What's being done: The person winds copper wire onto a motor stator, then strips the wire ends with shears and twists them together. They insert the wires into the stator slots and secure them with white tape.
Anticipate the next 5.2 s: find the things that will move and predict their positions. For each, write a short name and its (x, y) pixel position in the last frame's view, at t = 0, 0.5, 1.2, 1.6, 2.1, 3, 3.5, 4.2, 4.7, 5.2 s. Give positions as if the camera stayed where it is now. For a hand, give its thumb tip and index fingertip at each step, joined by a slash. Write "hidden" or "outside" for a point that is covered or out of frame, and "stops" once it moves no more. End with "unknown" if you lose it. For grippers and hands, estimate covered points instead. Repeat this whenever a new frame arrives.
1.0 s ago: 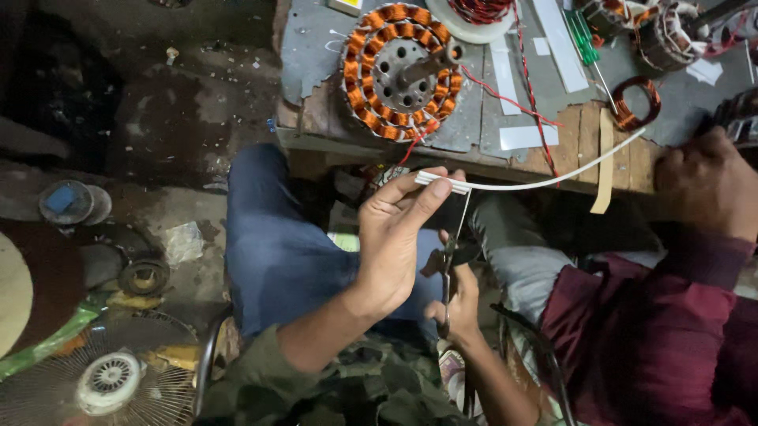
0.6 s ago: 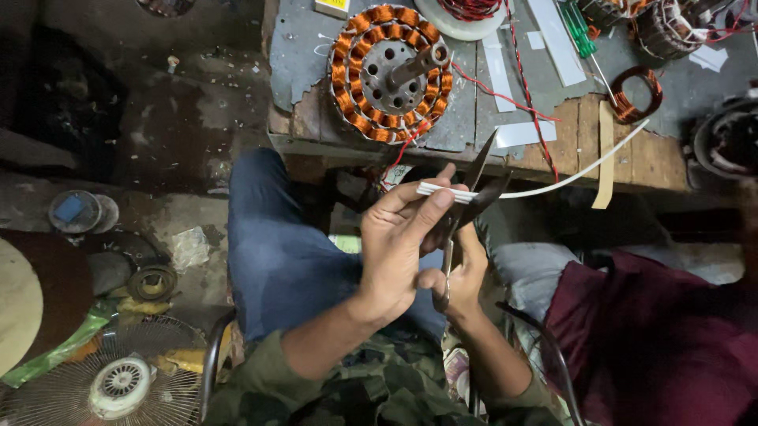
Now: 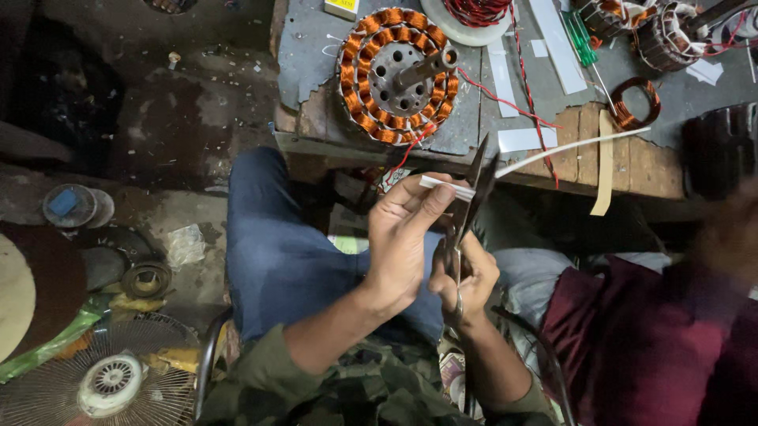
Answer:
large metal shears: (462, 225) (572, 174) (582, 96) stops
bunch of short white sleeves: (448, 188) (430, 190) (454, 206) (492, 84) (485, 121) stops
short white sleeve: hidden hidden hidden hidden (492, 199) (524, 225) (517, 229) (508, 211) (480, 133) (481, 152)
red stator lead wire: (406, 154) (406, 154) (406, 154) (406, 154) (397, 159) (421, 204) (420, 210) (458, 190) (455, 130) (456, 142)
left hand: (444, 192)/(447, 182) (429, 195)/(436, 186) (457, 219)/(437, 160) (422, 186)/(406, 169) (398, 169)/(382, 162) (473, 233)/(473, 223) (471, 238)/(470, 225) (478, 211)/(501, 192) (458, 131)/(452, 96) (441, 132)/(443, 106)
right hand: (430, 286)/(446, 214) (523, 195)/(580, 161) (463, 213)/(468, 197) (499, 97)/(512, 82) (498, 200)/(497, 193) (528, 225)/(518, 224) (523, 229)/(533, 216) (518, 210)/(525, 207) (492, 145)/(500, 129) (487, 158)/(499, 134)

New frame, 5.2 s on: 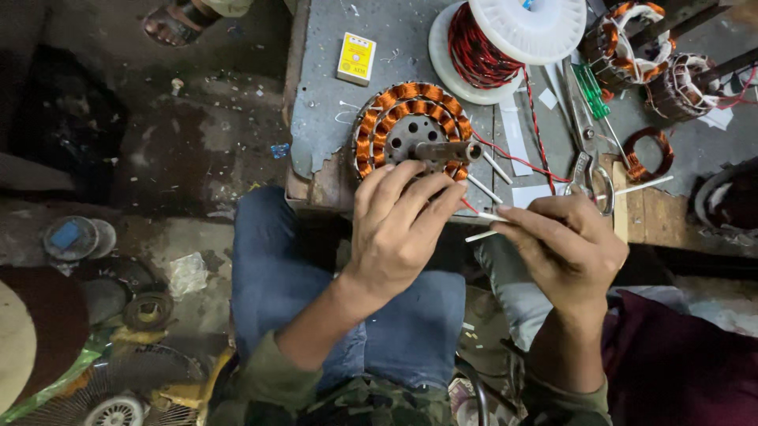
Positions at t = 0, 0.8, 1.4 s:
short white sleeve: (494, 218) (480, 195) (471, 191)
red stator lead wire: (469, 207) (463, 193) (448, 189)
left hand: (456, 205)/(459, 182) (446, 197)/(457, 177) (425, 194)/(439, 158)
right hand: (500, 223)/(513, 203) (495, 193)/(501, 181) (489, 197)/(499, 183)

